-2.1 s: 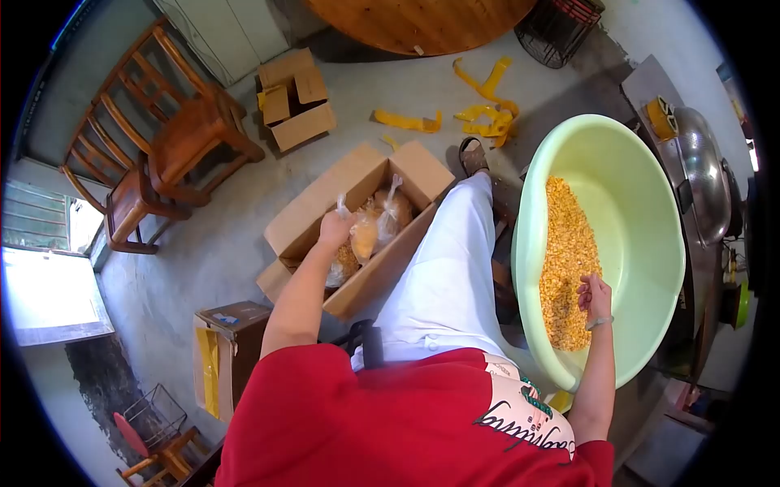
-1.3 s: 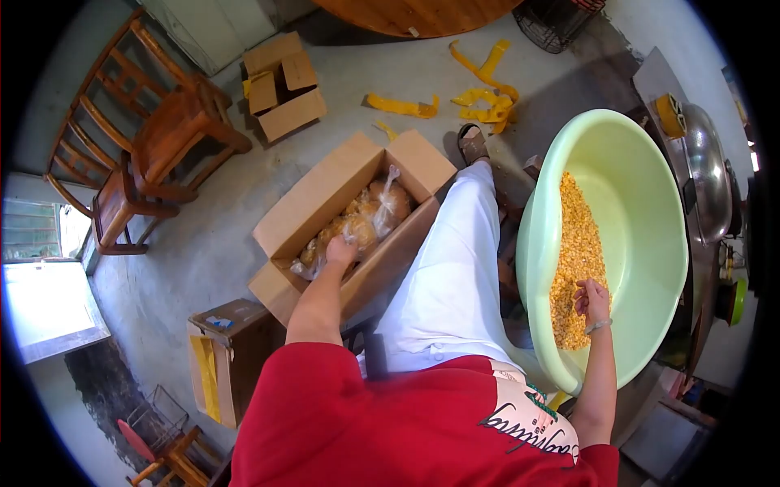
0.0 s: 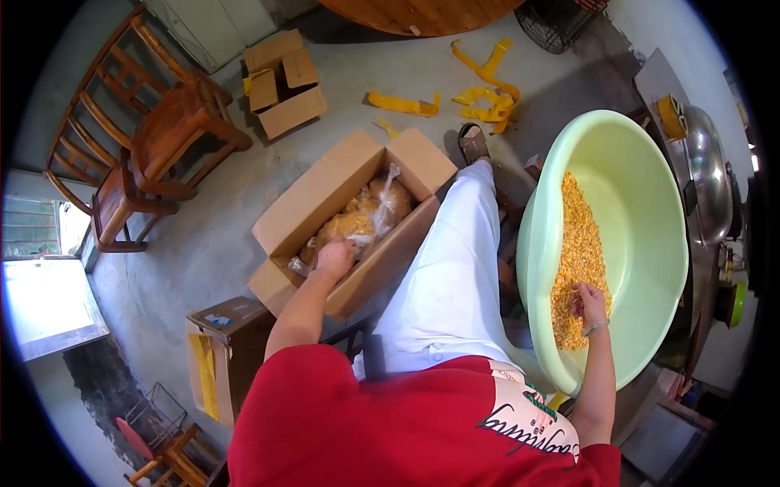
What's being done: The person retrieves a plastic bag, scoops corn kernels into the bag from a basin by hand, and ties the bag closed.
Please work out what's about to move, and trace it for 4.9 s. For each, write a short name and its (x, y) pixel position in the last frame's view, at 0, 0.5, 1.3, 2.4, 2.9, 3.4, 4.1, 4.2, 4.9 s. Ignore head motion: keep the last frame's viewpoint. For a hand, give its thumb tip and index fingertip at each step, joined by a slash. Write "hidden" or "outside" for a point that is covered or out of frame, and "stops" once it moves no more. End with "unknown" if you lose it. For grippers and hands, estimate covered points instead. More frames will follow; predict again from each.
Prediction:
tied clear bag of corn kernels: (346, 230) (350, 228) (341, 227) (344, 233) (364, 223) stops
left hand: (352, 254)/(353, 246) (353, 245)/(353, 238) (392, 218)/(380, 205) (336, 275)/(329, 274) (362, 267)/(353, 259) (381, 251)/(376, 246) (561, 310)/(560, 298) (572, 309)/(570, 296) (561, 303)/(569, 291)
right hand: (582, 284)/(574, 288) (581, 283)/(574, 288) (580, 285)/(573, 290) (569, 293)/(566, 297) (570, 294)/(567, 298) (563, 299)/(560, 299) (561, 312)/(556, 306) (578, 320)/(571, 314) (648, 377)/(644, 374)

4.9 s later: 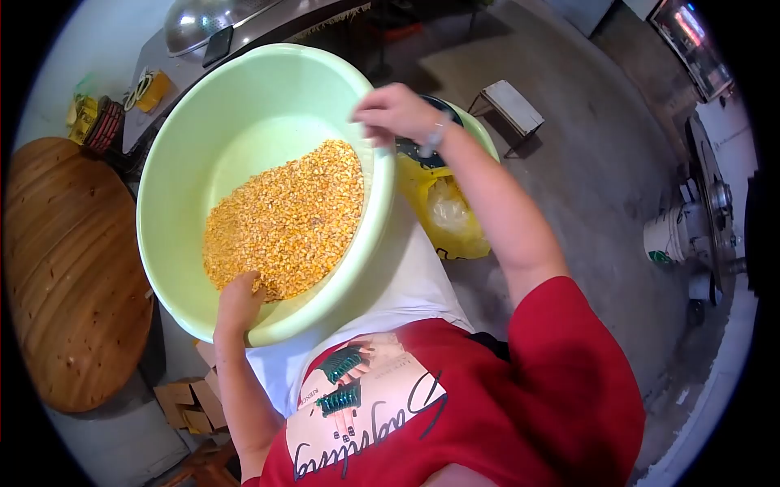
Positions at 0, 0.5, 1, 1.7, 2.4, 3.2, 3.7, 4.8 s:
open clear plastic bag: hidden (447, 210) (458, 216) (479, 213) (290, 113) (240, 236) (241, 245) (241, 230)
left hand: (262, 292)/(256, 276) (265, 292)/(258, 281) (265, 291)/(258, 280) (265, 291)/(258, 279) (254, 275)/(239, 258) (212, 257)/(208, 252) (226, 238)/(226, 233) (203, 239)/(209, 236)
right hand: (357, 119)/(356, 125) (463, 217)/(459, 209) (465, 233)/(468, 236) (504, 202)/(503, 202) (303, 60)/(285, 62) (241, 195)/(239, 202) (225, 242)/(191, 208) (255, 196)/(252, 199)

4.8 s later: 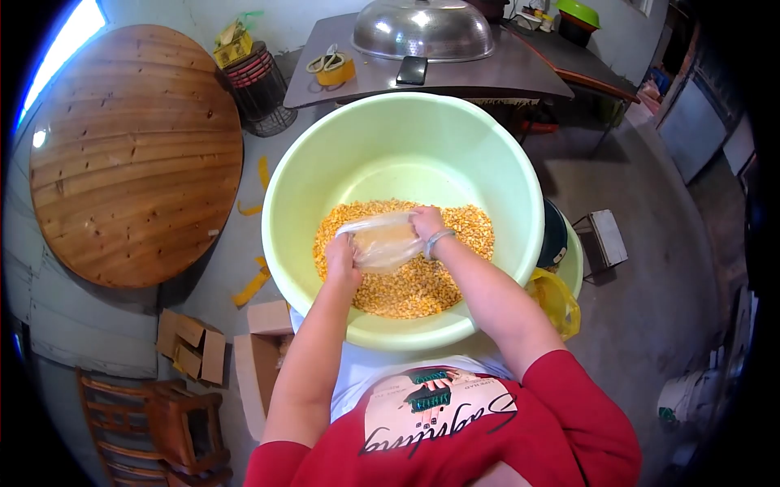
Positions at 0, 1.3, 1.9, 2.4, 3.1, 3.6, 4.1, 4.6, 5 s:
open clear plastic bag: (384, 241) (393, 240) (385, 246) (391, 249) (377, 246) (368, 248) (357, 192) (334, 183) (338, 187)
left hand: (348, 230)/(354, 229) (364, 232)/(370, 231) (351, 232)/(356, 230) (373, 247)/(365, 241) (361, 251)/(356, 258) (344, 246)/(340, 248) (328, 196)/(338, 192) (307, 189)/(317, 186) (310, 191)/(318, 188)
right hand: (408, 220)/(404, 221) (415, 208)/(408, 208) (398, 229)/(398, 213) (410, 218)/(404, 215) (386, 274)/(373, 269) (422, 237)/(417, 231) (380, 260)/(376, 240) (327, 261)/(323, 254) (407, 291)/(405, 285)

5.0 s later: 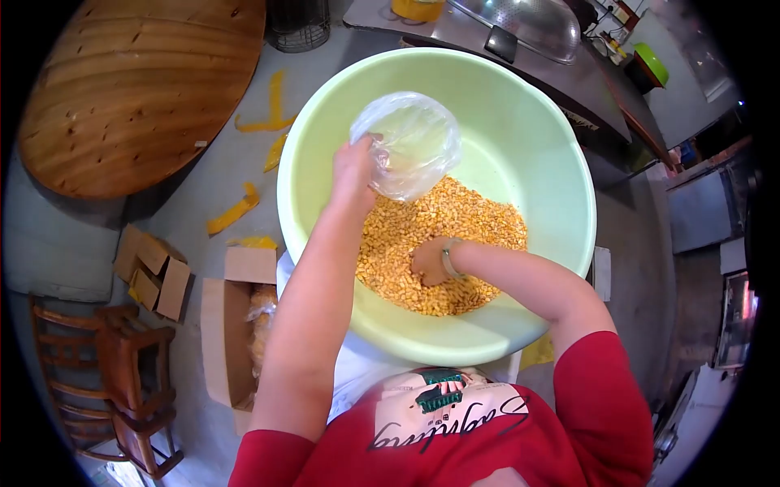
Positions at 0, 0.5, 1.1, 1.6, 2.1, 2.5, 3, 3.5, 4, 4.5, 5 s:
open clear plastic bag: (407, 145) (374, 121) (387, 126) (386, 129) (406, 153) (443, 206) (429, 238) (427, 238) (425, 245) (422, 239) (428, 235)
left hand: (369, 137)/(378, 136) (332, 121)/(341, 118) (343, 124)/(353, 122) (347, 124)/(350, 124) (378, 136)/(379, 139) (423, 198)/(419, 200) (411, 223)/(394, 224) (403, 226)/(394, 222) (404, 226)/(400, 223) (397, 225)/(395, 219) (405, 219)/(401, 216)
right hand: (430, 281)/(426, 271) (364, 163)/(359, 152) (414, 260)/(414, 256) (328, 191)/(323, 179) (428, 278)/(425, 277) (481, 222)/(478, 220) (465, 225)/(470, 224) (470, 219)/(476, 227) (425, 216)/(435, 230) (425, 228)/(412, 216) (473, 207)/(470, 197)

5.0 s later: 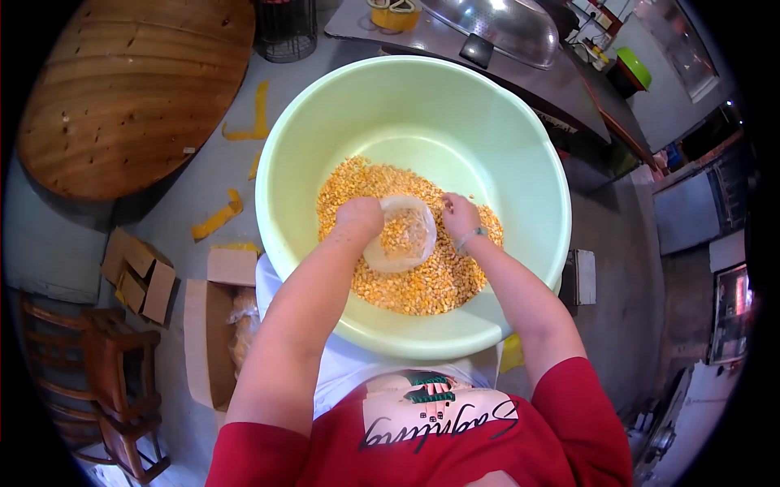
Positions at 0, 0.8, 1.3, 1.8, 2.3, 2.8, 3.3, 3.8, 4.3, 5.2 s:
right hand: (445, 207)/(442, 198) (437, 208)/(439, 218) (372, 221)/(374, 227) (386, 211)/(380, 214) (451, 219)/(448, 216) (418, 227)/(425, 225) (432, 211)/(435, 222) (389, 207)/(391, 215) (422, 210)/(411, 205) (429, 219)/(435, 228)

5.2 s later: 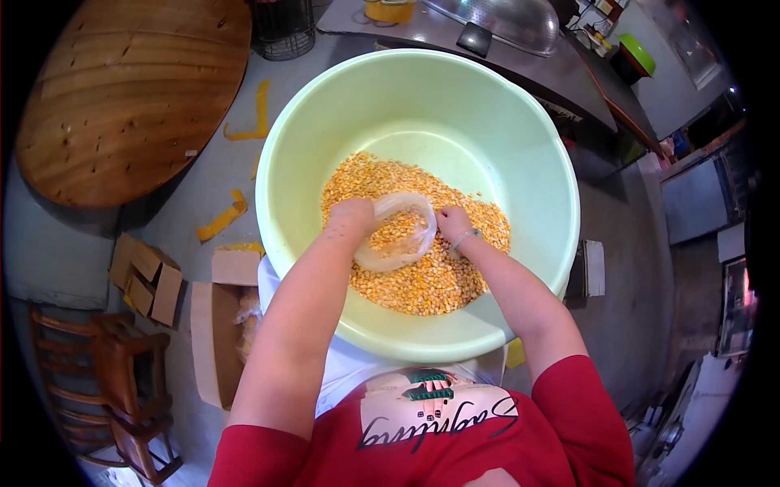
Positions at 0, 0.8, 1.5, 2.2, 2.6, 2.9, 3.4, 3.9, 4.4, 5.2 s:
right hand: (433, 214)/(439, 222) (370, 214)/(374, 221) (379, 273)/(366, 268) (426, 220)/(437, 219) (431, 207)/(435, 219) (426, 199)/(428, 214) (362, 228)/(364, 224) (421, 201)/(410, 199) (422, 219)/(427, 211) (443, 200)/(445, 216)

